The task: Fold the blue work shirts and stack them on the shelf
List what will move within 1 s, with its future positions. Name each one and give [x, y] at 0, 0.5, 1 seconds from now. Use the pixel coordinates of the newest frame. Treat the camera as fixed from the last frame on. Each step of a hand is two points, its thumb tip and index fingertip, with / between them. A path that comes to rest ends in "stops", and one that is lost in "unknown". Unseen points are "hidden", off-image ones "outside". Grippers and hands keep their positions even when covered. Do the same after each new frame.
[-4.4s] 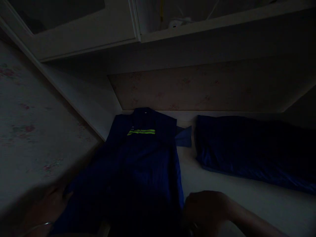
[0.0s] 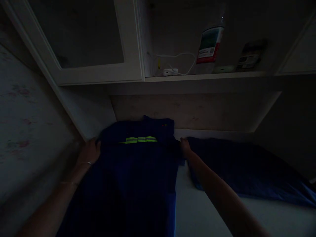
navy work shirt with reflective stripe: [131, 178] [129, 186] [131, 184]
left hand: [102, 141]/[99, 139] [83, 231]/[85, 224] [95, 192]/[97, 182]

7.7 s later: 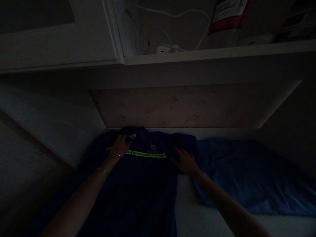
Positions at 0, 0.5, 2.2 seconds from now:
navy work shirt with white chest logos: [131, 188] [138, 176] [131, 189]
lighter blue work shirt with reflective stripe: [247, 176] [247, 176] [259, 179]
left hand: [131, 142]/[128, 138] [129, 124]/[127, 122] [207, 182]/[208, 180]
right hand: [173, 160]/[174, 150] [177, 159]/[178, 155] [268, 201]/[262, 201]

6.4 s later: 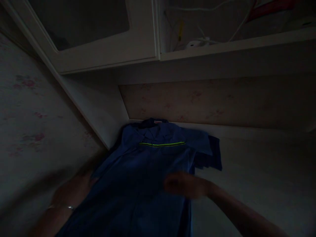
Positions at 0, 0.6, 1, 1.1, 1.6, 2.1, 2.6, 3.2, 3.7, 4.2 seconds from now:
lighter blue work shirt with reflective stripe: [141, 184] [155, 164] [154, 161] [155, 162] [147, 175] [149, 173] [151, 167] stops
left hand: [107, 173]/[105, 171] [146, 133]/[146, 133] unknown
right hand: [168, 187]/[166, 189] [167, 130]/[166, 128] [169, 120]/[169, 119] [170, 120]/[170, 117] [186, 163]/[184, 162] [195, 168]/[193, 170] [193, 167]/[189, 170] stops

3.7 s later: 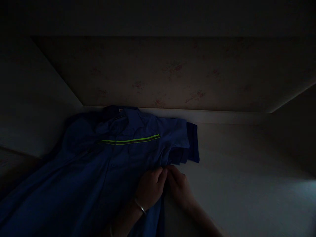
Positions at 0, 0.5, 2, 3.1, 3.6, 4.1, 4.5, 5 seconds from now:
lighter blue work shirt with reflective stripe: [109, 181] [109, 181] [109, 181] [103, 193] [119, 206] [202, 217] [187, 214] [191, 207]
right hand: [167, 171]/[163, 173] [167, 171]/[162, 173] [167, 172]/[162, 173] [177, 145]/[177, 139] [201, 132]/[202, 125] [269, 154]/[279, 146] [222, 198]/[214, 181] [229, 154]/[220, 151]

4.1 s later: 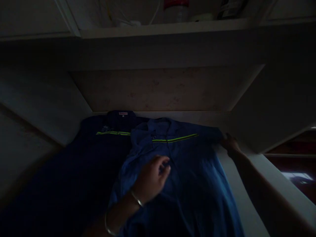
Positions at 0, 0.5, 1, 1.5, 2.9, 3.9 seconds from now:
lighter blue work shirt with reflective stripe: [178, 184] [168, 183] [170, 177] [168, 166] [171, 174] [171, 174]
left hand: [168, 167]/[170, 160] [123, 150]/[125, 146] [116, 137]/[115, 140] [152, 122]/[150, 126] [122, 136]/[119, 132] [122, 168]/[123, 161]
right hand: [218, 136]/[227, 131] [186, 165]/[184, 157] [191, 137]/[188, 137] [170, 123]/[170, 125] [201, 131]/[201, 127] [201, 156]/[201, 148]

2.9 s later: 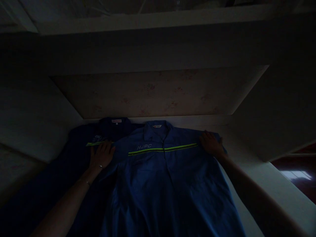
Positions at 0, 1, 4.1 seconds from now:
left hand: [114, 149]/[111, 142] [113, 187]/[116, 177] [144, 153]/[143, 147]
right hand: [201, 138]/[201, 134] [203, 167]/[202, 157] unknown

